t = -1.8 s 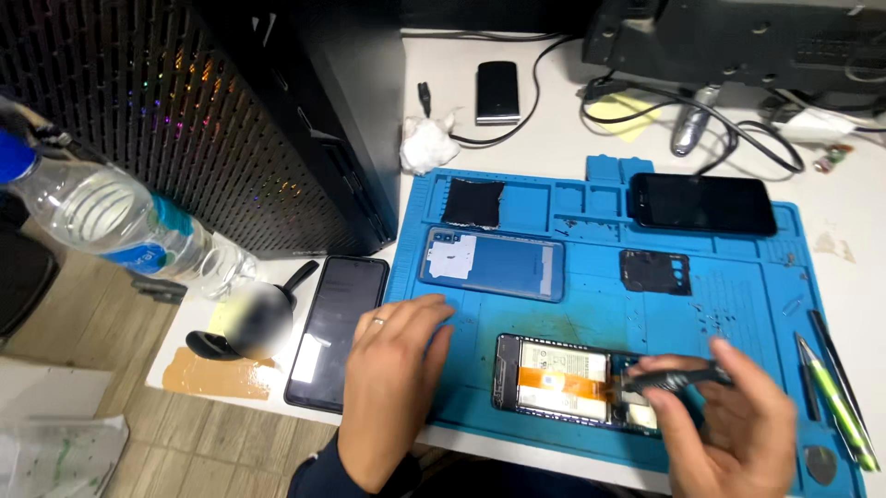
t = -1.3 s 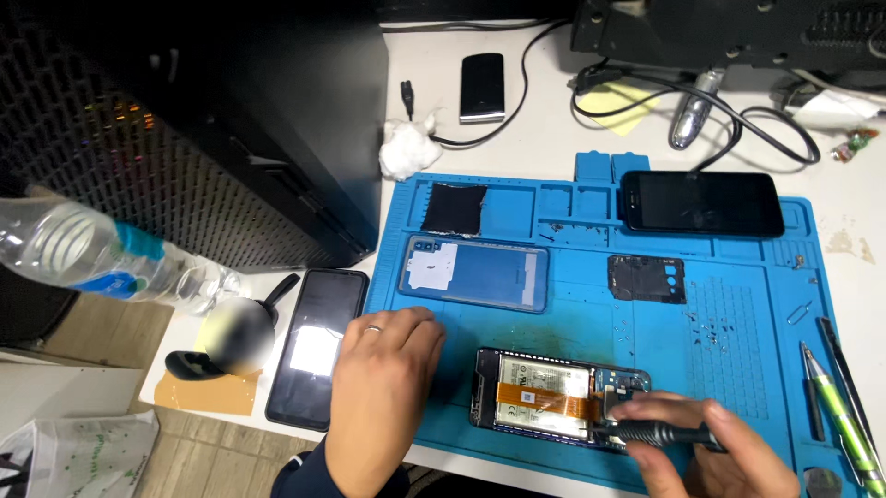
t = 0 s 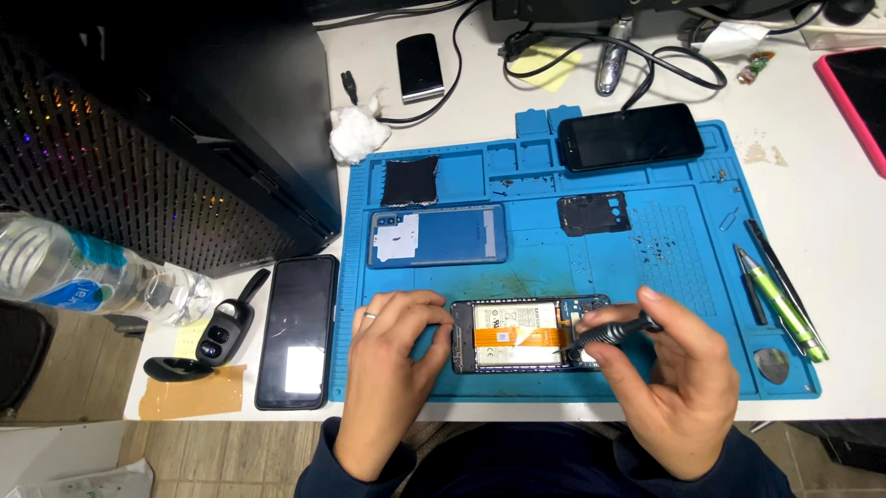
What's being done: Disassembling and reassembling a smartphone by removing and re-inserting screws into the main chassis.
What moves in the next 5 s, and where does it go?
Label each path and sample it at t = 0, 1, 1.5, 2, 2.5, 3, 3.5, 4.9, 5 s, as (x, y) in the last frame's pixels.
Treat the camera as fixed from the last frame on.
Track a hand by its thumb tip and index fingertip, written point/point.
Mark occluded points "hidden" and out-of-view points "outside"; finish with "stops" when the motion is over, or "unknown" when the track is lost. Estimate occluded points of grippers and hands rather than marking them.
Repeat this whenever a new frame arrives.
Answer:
left hand: (446, 327)/(450, 326) (458, 329)/(463, 319) (468, 327)/(471, 320) (462, 318)/(467, 313) (466, 315)/(468, 308) (458, 316)/(464, 308) (461, 319)/(466, 310) (465, 322)/(462, 323) (462, 324)/(462, 322)

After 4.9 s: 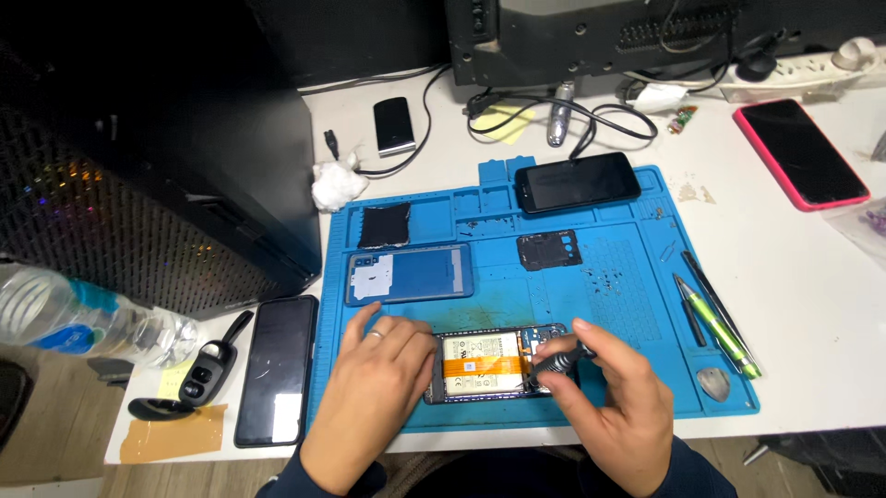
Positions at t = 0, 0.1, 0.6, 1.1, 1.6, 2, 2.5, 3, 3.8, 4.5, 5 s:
black precision screwdriver: (559, 362) (558, 362) (556, 362) (557, 361) (554, 355) (497, 363) (438, 310) (440, 314) (437, 318) (422, 319) (419, 320)
left hand: (431, 349)/(429, 350) (429, 351)/(428, 349) (417, 359)/(416, 362) (417, 359)/(416, 359) (413, 367)/(416, 366) (410, 367)/(415, 367) (409, 367)/(414, 364) (414, 370)/(416, 362) stops
right hand: (545, 381)/(578, 324) (546, 380)/(579, 324) (545, 378)/(581, 324) (546, 379)/(582, 324) (544, 371)/(573, 316) (492, 378)/(508, 312) (429, 331)/(432, 272) (432, 330)/(437, 276) (430, 334)/(432, 281) (415, 336)/(417, 280) (413, 336)/(413, 282)

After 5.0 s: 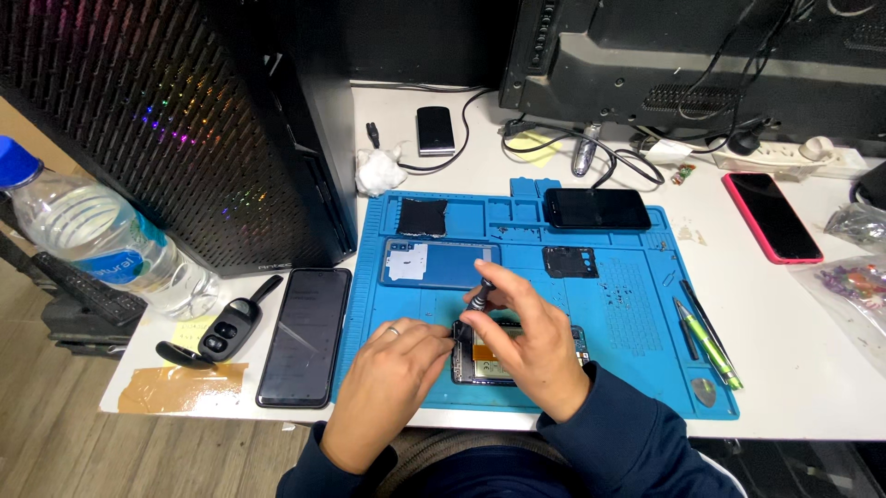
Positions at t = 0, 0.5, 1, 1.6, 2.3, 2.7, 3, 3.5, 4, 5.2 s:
black precision screwdriver: (476, 302) (475, 304) (474, 304) (463, 317) (467, 300) (467, 302) (467, 302) (463, 303) (464, 306) (476, 307)
left hand: (450, 355)/(451, 344) (451, 353)/(451, 345) (451, 354)/(452, 344) (446, 349)/(446, 342) (421, 327)/(427, 323) (418, 325)/(427, 322) (420, 327)/(428, 321) (421, 328)/(429, 324) (412, 322)/(421, 315) (418, 317)/(417, 323)
right hand: (466, 317)/(479, 266) (465, 320)/(478, 268) (465, 320)/(478, 270) (463, 328)/(451, 287) (468, 314)/(459, 265) (463, 317)/(455, 270) (461, 321)/(458, 270) (465, 317)/(451, 271) (461, 320)/(452, 274) (475, 323)/(476, 270)

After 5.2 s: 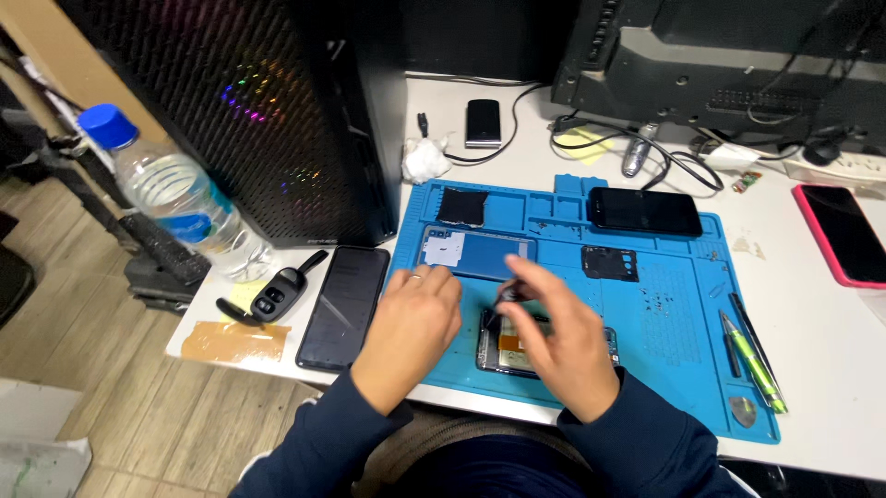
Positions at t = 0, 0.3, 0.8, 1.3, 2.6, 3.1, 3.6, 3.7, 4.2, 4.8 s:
black precision screwdriver: (505, 297) (617, 304) (613, 318) (614, 319) (607, 318) (542, 285) (536, 289) (536, 287) (536, 287) (519, 301)
left hand: (449, 303)/(448, 309) (485, 316)/(484, 320) (506, 326)/(508, 325) (508, 330)/(511, 325) (502, 340)/(507, 330) (498, 342)/(501, 324) stops
right hand: (503, 313)/(509, 261) (610, 316)/(649, 273) (616, 329)/(654, 287) (613, 329)/(651, 286) (604, 331)/(641, 286) (537, 295)/(559, 248) (534, 297)/(553, 250) (534, 297)/(553, 251) (532, 298)/(551, 252) (522, 311)/(535, 262)

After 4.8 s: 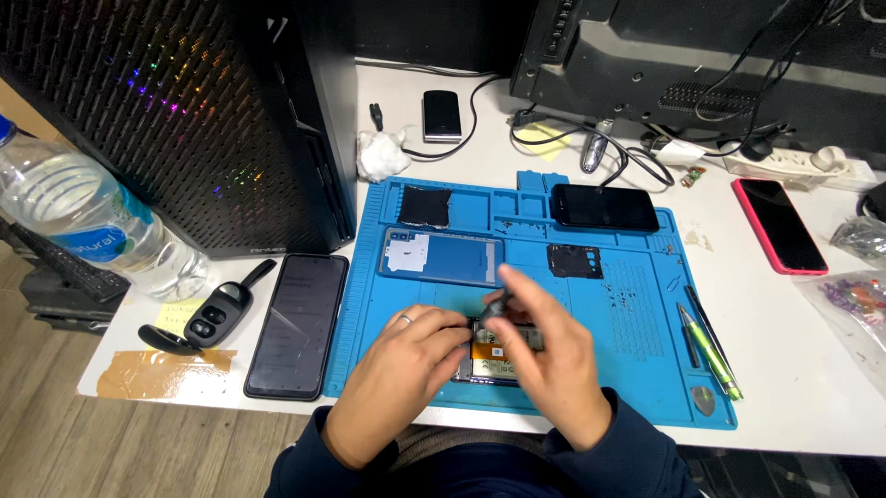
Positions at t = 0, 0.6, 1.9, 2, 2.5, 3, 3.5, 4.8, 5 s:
black precision screwdriver: (493, 310) (487, 316) (491, 306) (489, 305) (525, 306) (526, 322) stops
left hand: (467, 356)/(471, 335) (465, 354)/(472, 334) (404, 322)/(438, 298) (405, 324)/(439, 298) (411, 312)/(420, 286) (427, 312)/(429, 304) (447, 327)/(449, 327) (465, 353)/(471, 345) (461, 355)/(470, 347)
right hand: (497, 319)/(509, 267) (481, 327)/(484, 280) (479, 323)/(491, 271) (479, 322)/(492, 267) (508, 323)/(540, 272) (514, 336)/(544, 290) (523, 337)/(554, 290) (513, 338)/(543, 292) (513, 339)/(544, 292)

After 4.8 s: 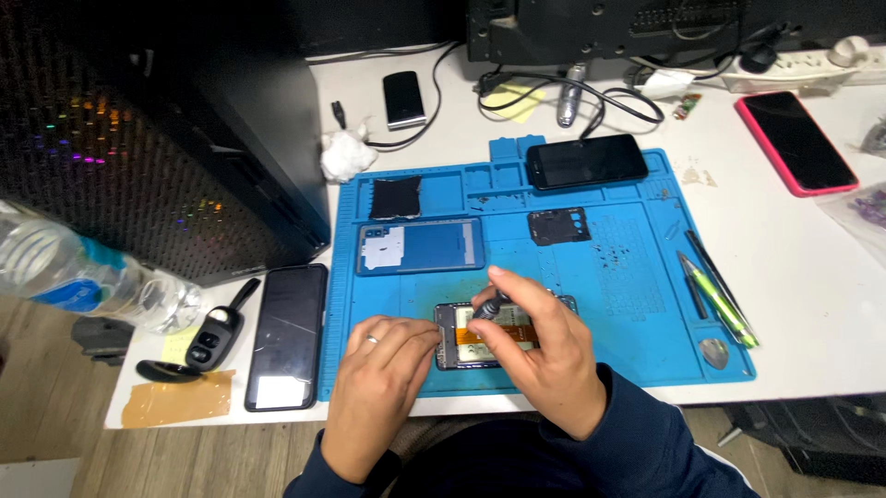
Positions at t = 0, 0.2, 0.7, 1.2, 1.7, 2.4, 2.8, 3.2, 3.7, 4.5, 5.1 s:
black precision screwdriver: (487, 308) (489, 308) (490, 308) (483, 310) (456, 300) (423, 328) (426, 321) (427, 320) (431, 313) (427, 308) (434, 310)
left hand: (436, 344)/(441, 335) (434, 346)/(442, 337) (435, 346)/(435, 340) (429, 352)/(429, 352) (427, 349)/(422, 350) (424, 351)/(422, 350) (424, 352)/(416, 353) (418, 346)/(418, 343) (407, 338)/(408, 335) (404, 339)/(408, 333) (392, 333)/(395, 331)
right hand: (476, 324)/(495, 273) (476, 325)/(495, 273) (479, 324)/(496, 273) (470, 328)/(488, 272) (446, 315)/(460, 259) (431, 336)/(416, 296) (418, 341)/(417, 288) (431, 330)/(429, 280) (424, 323)/(424, 279) (418, 329)/(420, 274) (437, 327)/(429, 276)

